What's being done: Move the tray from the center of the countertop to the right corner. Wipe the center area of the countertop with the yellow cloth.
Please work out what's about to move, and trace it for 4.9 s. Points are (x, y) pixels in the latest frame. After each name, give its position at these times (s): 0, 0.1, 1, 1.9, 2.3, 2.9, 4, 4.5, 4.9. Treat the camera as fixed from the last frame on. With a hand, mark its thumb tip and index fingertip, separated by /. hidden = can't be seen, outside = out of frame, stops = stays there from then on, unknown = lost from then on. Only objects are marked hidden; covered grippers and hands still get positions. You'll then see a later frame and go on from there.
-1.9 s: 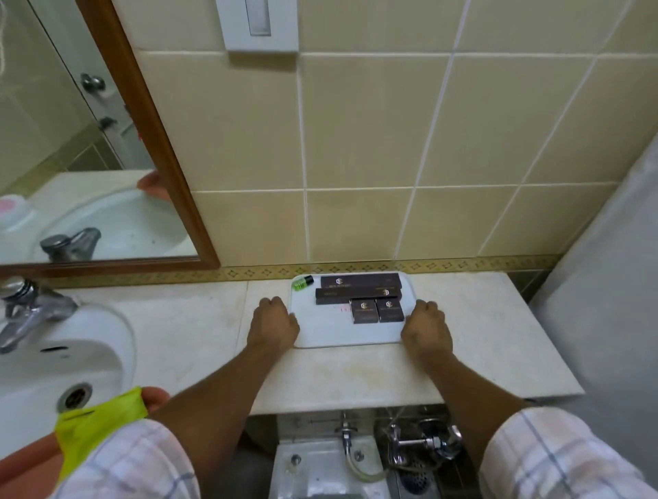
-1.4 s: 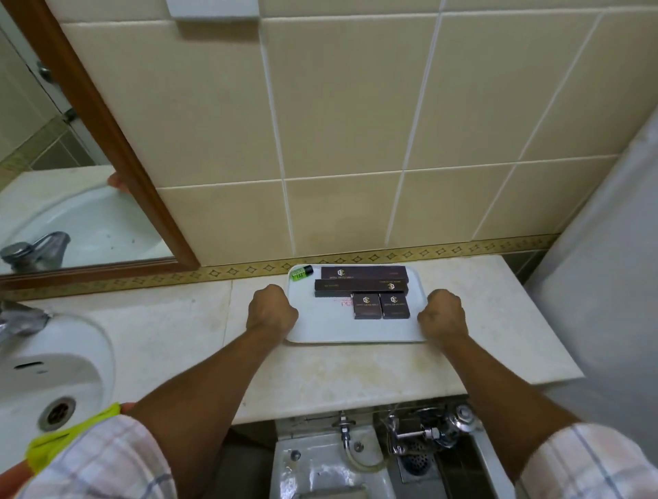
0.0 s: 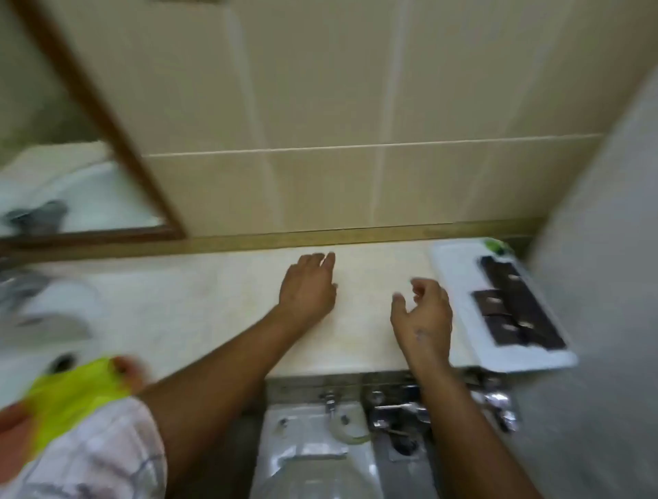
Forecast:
yellow cloth: (72, 396) (72, 396) (78, 406) (298, 293) (234, 292) (225, 299) (396, 316) (230, 336) (378, 303)
left hand: (334, 285)/(329, 255) (245, 326)/(235, 298) (90, 436)/(83, 423) (188, 299)/(186, 278) stops
right hand: (397, 293)/(411, 282) (279, 290)/(291, 276) (66, 374)/(95, 351) (282, 281)/(296, 260) (214, 281)/(223, 261) (205, 291)/(211, 269) (394, 311)/(393, 288) (218, 343)/(225, 317) (375, 294)/(381, 276)

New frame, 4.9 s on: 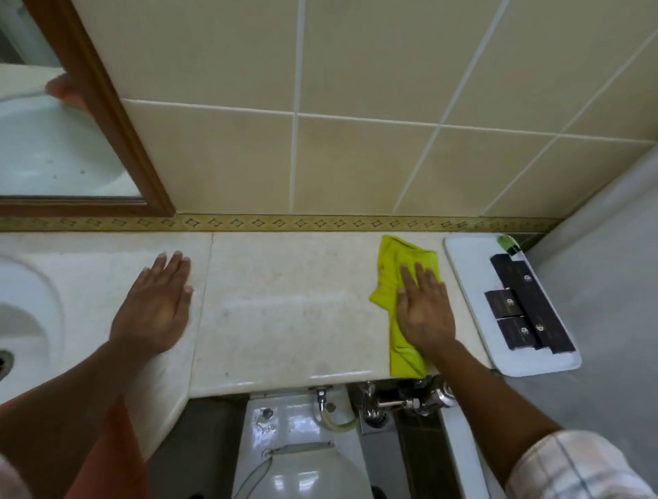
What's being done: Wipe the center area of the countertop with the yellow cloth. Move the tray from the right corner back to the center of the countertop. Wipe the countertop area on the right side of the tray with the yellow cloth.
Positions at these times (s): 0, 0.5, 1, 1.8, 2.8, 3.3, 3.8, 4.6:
white tray with toiletries: (510, 302) (510, 302) (510, 302) (510, 302) (413, 292) (338, 272) stops
yellow cloth: (405, 301) (294, 296) (239, 305) (168, 299) (165, 281) (165, 281) (169, 292) (470, 318)
left hand: (188, 285)/(184, 257) (185, 286)/(182, 258) (236, 253)/(208, 249) (208, 262)/(207, 233) (335, 276)/(323, 276) (256, 287)/(242, 295) (178, 258)/(145, 239) (468, 282)/(464, 266)
right hand: (402, 292)/(406, 270) (278, 286)/(283, 258) (240, 322)/(283, 302) (393, 308)/(410, 297) (498, 315)/(495, 301) (406, 265)/(406, 258) (158, 311)/(203, 296) (477, 346)/(478, 341)

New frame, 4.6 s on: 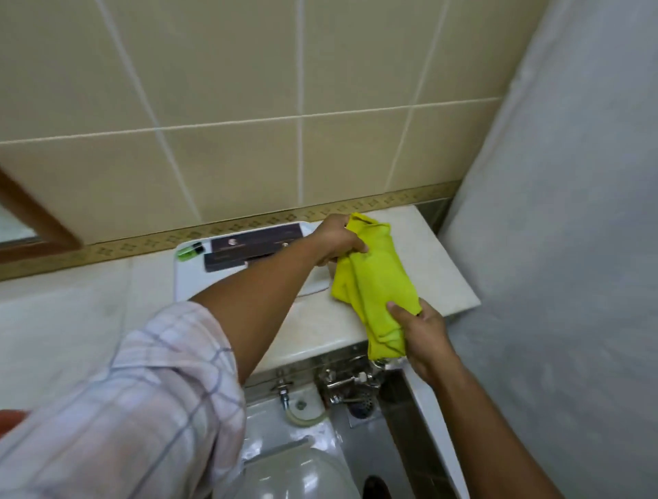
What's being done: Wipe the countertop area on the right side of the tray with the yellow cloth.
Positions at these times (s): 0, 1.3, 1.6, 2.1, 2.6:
yellow cloth: (376, 283) (416, 258) (399, 290) (375, 266) (385, 291)
left hand: (369, 252)/(365, 238) (322, 328)/(339, 305) (324, 329)/(341, 307) (322, 329)/(338, 307) (390, 271)/(382, 234)
right hand: (385, 307)/(387, 303) (410, 252)/(410, 235) (391, 292)/(392, 271) (364, 261)/(365, 241) (395, 313)/(416, 309)

